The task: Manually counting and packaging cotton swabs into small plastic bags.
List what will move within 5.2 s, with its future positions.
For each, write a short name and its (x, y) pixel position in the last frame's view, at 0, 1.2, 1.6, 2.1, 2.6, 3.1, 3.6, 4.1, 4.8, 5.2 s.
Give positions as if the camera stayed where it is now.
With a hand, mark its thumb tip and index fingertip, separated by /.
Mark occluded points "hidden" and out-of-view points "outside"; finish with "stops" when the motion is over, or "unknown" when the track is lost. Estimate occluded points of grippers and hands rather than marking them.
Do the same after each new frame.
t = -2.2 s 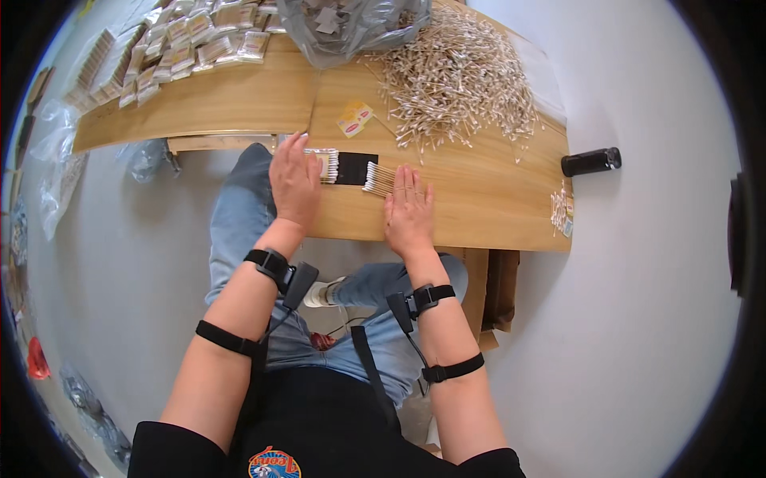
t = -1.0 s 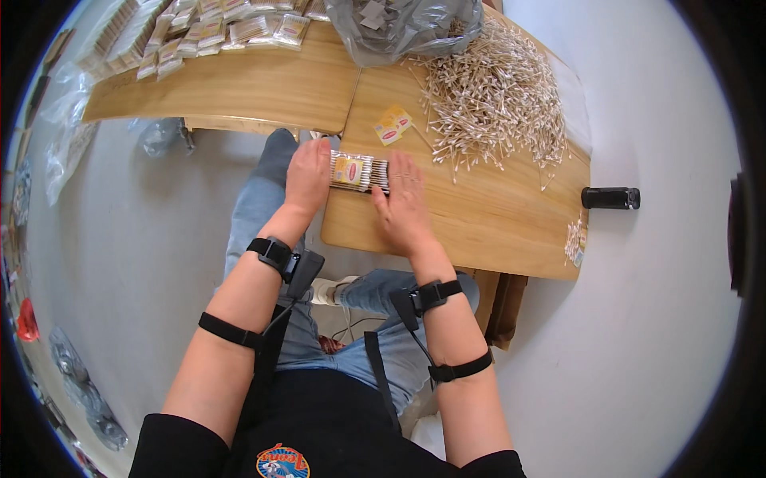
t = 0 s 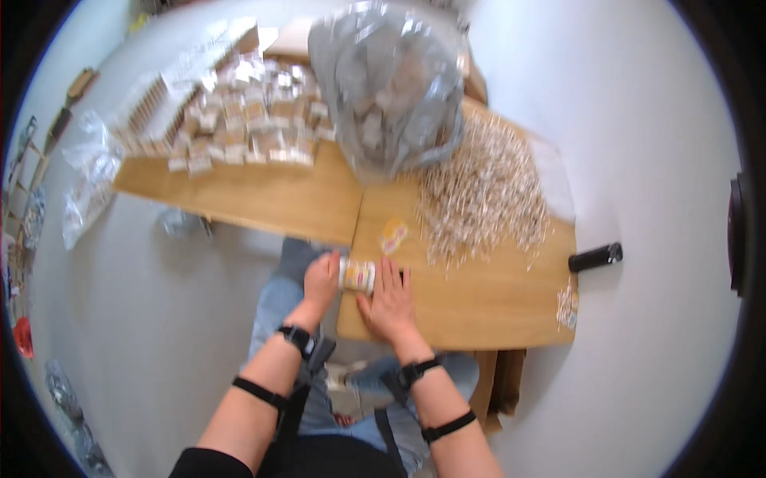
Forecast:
left hand: (333, 253)/(332, 266) (412, 305)/(416, 290) (413, 304)/(416, 290) (406, 306)/(412, 296) (406, 305)/(411, 292) (406, 304)/(411, 291) (406, 307)/(411, 295) (407, 303)/(412, 285) stops
right hand: (357, 296)/(379, 263) (430, 297)/(437, 284) (431, 296)/(439, 283) (432, 297)/(439, 283) (426, 288)/(435, 269) (425, 287)/(430, 272) (436, 290)/(439, 285) (420, 296)/(422, 295) (432, 292)/(435, 293) (434, 293)/(437, 292)

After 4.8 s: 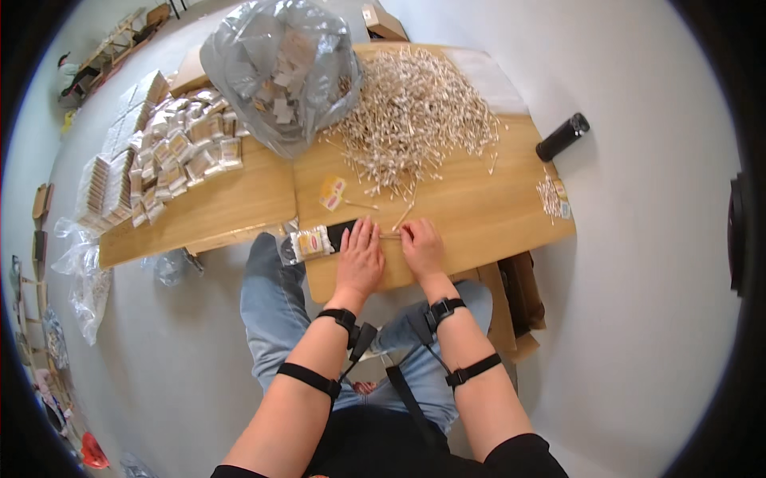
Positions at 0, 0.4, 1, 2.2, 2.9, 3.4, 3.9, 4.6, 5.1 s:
right hand: (402, 229)/(405, 230) (403, 229)/(406, 228) (402, 230)/(401, 225) (402, 229)/(407, 226) (418, 222)/(423, 222) (401, 229)/(406, 228) (400, 227)/(400, 224) (400, 221)/(406, 221) (398, 227)/(402, 223)

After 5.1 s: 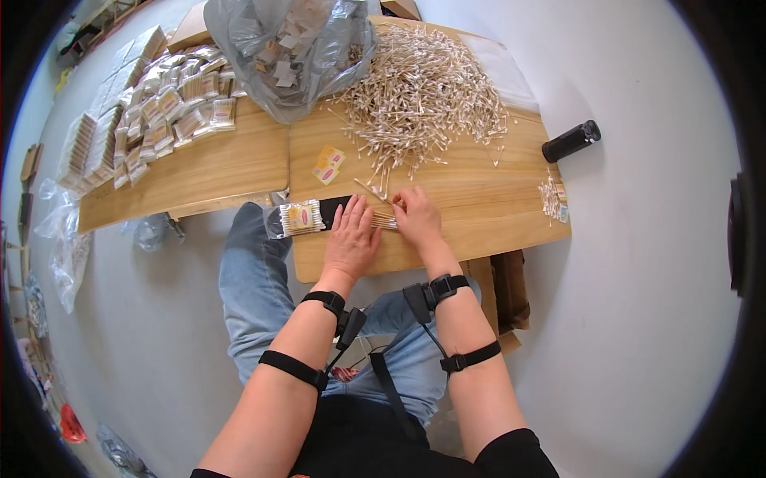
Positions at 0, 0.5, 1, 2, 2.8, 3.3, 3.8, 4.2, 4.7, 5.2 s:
right hand: (395, 207)/(399, 203) (365, 203)/(371, 201) (405, 202)/(411, 203) (393, 199)/(396, 198) (389, 207)/(392, 205) (396, 200)/(401, 198) (402, 233)/(403, 216) (386, 247)/(393, 219) (385, 247)/(394, 218) (382, 231)/(390, 200)

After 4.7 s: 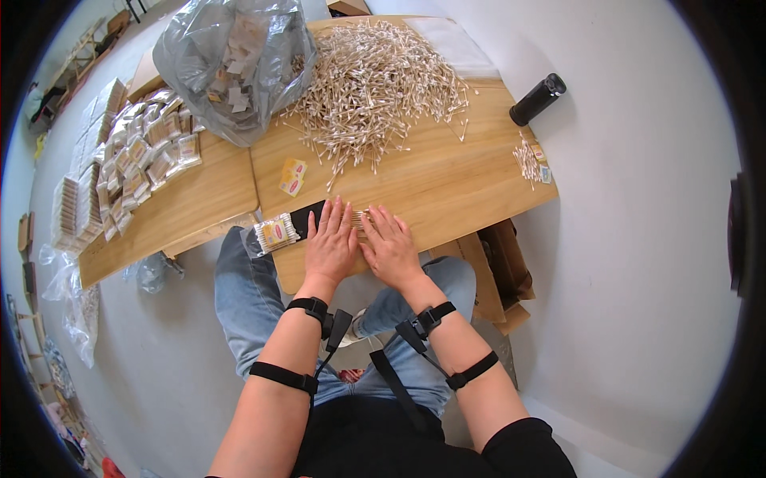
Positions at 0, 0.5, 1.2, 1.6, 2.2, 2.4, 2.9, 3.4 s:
right hand: (363, 245)/(366, 215) (358, 229)/(359, 198) (356, 230)/(354, 199) unknown

